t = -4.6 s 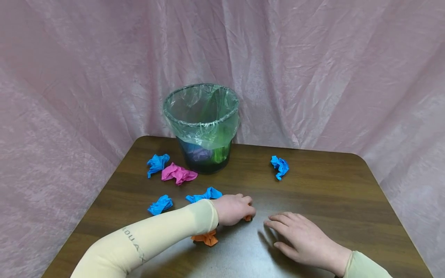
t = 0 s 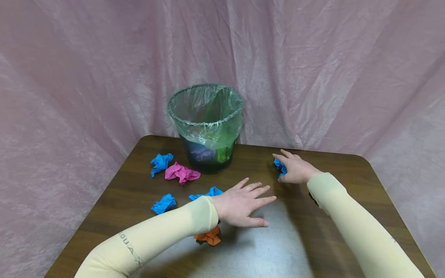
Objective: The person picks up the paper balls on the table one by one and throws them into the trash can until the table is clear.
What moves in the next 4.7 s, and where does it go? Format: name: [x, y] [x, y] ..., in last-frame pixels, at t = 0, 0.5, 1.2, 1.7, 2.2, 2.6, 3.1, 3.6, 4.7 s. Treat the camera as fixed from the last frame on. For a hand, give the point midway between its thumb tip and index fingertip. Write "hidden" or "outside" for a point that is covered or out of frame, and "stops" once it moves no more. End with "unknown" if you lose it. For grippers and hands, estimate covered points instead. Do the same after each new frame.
blue crumpled paper ball: [280, 167] [280, 167] [279, 175] [282, 174] [288, 166] [296, 157] [303, 149] [306, 138] [246, 95]
right hand: [273, 166] [276, 168] [273, 171] [279, 171] [284, 169] [293, 159] [301, 150] [302, 138] [242, 94]

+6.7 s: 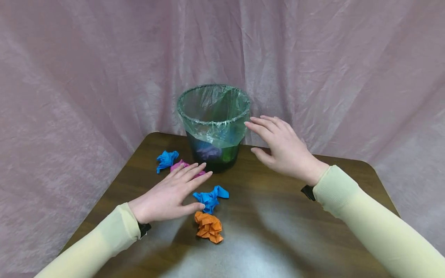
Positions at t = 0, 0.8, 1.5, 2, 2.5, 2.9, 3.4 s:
blue crumpled paper ball: [167, 160] [167, 160] [167, 160] [167, 160] [168, 164] [162, 165] [148, 149]
left hand: [206, 189] [186, 182] [162, 155] [167, 156] [166, 164] [161, 165] [151, 145]
right hand: [247, 137] [230, 192] [185, 190] [178, 171] [179, 177] [178, 180] [175, 176]

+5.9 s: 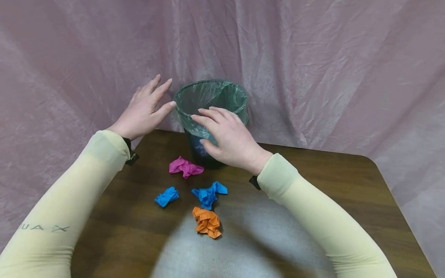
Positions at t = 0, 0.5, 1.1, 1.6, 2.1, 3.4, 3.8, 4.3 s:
blue crumpled paper ball: [167, 197] [167, 197] [167, 197] [167, 197] [167, 197] [168, 191] [161, 181] [152, 142]
left hand: [171, 93] [159, 113] [166, 140] [176, 170] [179, 191] [175, 191] [168, 181] [163, 141]
right hand: [196, 129] [180, 153] [185, 171] [200, 183] [210, 202] [207, 214] [208, 210] [211, 198]

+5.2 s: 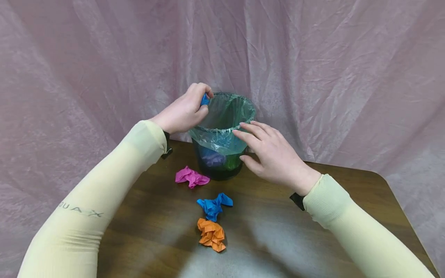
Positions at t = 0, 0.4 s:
blue crumpled paper ball: [204, 100] [214, 100]
left hand: [207, 102] [217, 103]
right hand: [236, 145] [238, 134]

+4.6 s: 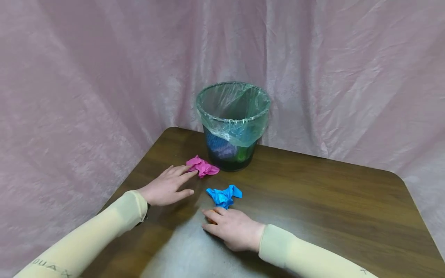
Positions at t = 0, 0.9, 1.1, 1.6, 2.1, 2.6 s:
orange crumpled paper ball: [212, 222] [244, 216] [262, 203] [290, 174] [300, 143] [275, 94]
left hand: [194, 181] [217, 180] [226, 179] [238, 177] [242, 171] [233, 171]
right hand: [209, 230] [244, 223] [261, 211] [289, 179] [295, 142] [272, 90]

